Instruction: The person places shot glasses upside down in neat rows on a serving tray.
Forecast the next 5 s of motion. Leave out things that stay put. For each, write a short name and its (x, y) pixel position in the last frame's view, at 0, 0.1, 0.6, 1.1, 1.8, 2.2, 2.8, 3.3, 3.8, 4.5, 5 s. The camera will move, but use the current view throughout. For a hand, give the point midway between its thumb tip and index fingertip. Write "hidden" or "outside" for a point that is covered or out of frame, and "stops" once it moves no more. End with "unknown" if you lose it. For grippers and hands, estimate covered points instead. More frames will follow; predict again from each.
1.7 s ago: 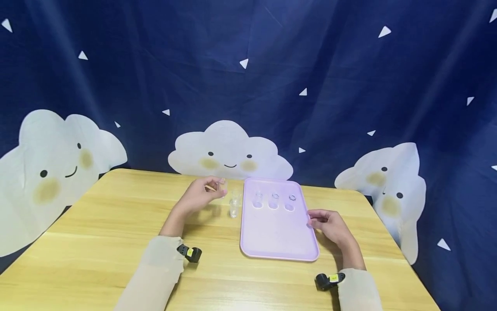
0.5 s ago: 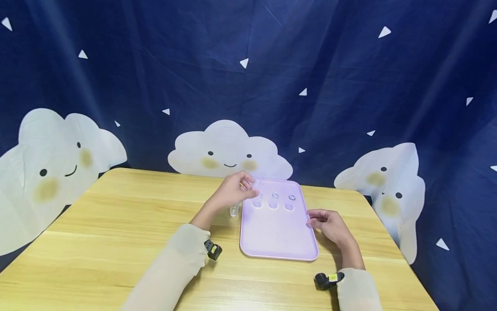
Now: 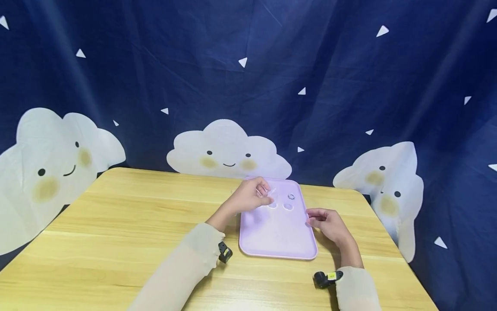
clear shot glass: (269, 194) (272, 196) (280, 202) (281, 207) (289, 212) (291, 214) stops
left hand: (270, 197) (272, 198) (279, 203) (284, 207) (293, 213) (294, 213) (295, 214) (293, 211) (284, 201) (256, 195) (243, 200)

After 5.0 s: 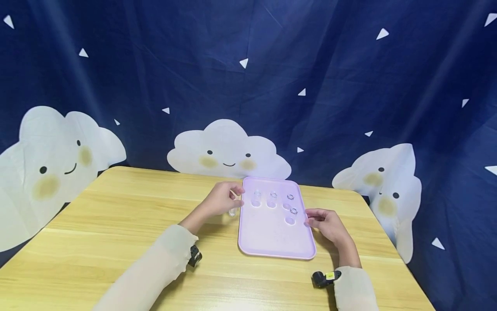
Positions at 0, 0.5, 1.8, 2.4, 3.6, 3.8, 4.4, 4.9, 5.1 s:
clear shot glass: (232, 210) (232, 210) (232, 207) (234, 206) (250, 206) (253, 205) (265, 206) stops
left hand: (242, 200) (236, 202) (234, 212) (235, 209) (252, 209) (255, 209) (265, 208) stops

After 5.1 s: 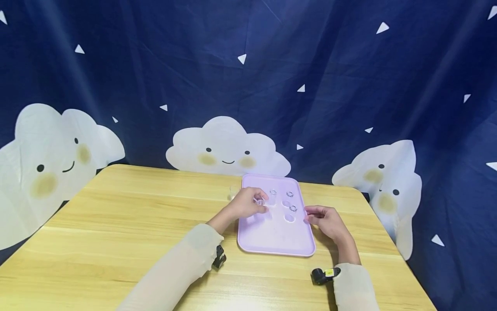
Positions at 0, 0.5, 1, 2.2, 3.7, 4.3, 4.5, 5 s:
clear shot glass: (267, 204) (266, 207) (270, 209) (274, 212) stops
left hand: (266, 206) (269, 208) (272, 209) (277, 211) (253, 195) (237, 190) (235, 189) (232, 192)

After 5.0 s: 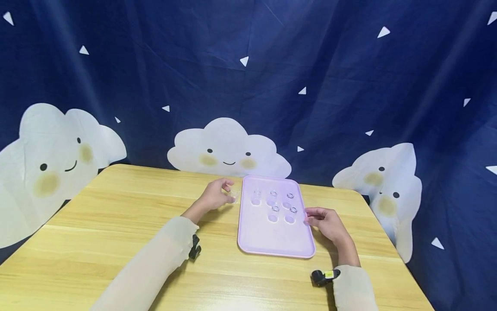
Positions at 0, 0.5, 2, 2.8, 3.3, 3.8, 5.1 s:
clear shot glass: (233, 195) (233, 196) (233, 187) (233, 184) (236, 185) (243, 190) (251, 200)
left hand: (232, 193) (233, 199) (236, 190) (235, 186) (239, 187) (243, 192) (252, 200)

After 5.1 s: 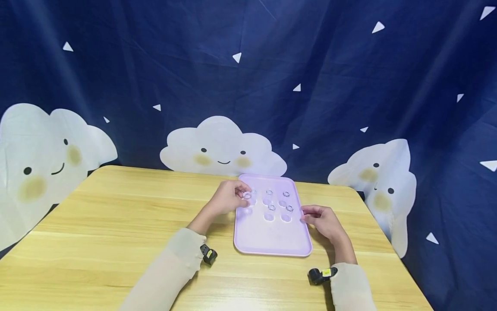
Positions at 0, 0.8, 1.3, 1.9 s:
clear shot glass: (247, 200) (250, 209) stops
left hand: (248, 199) (252, 209) stops

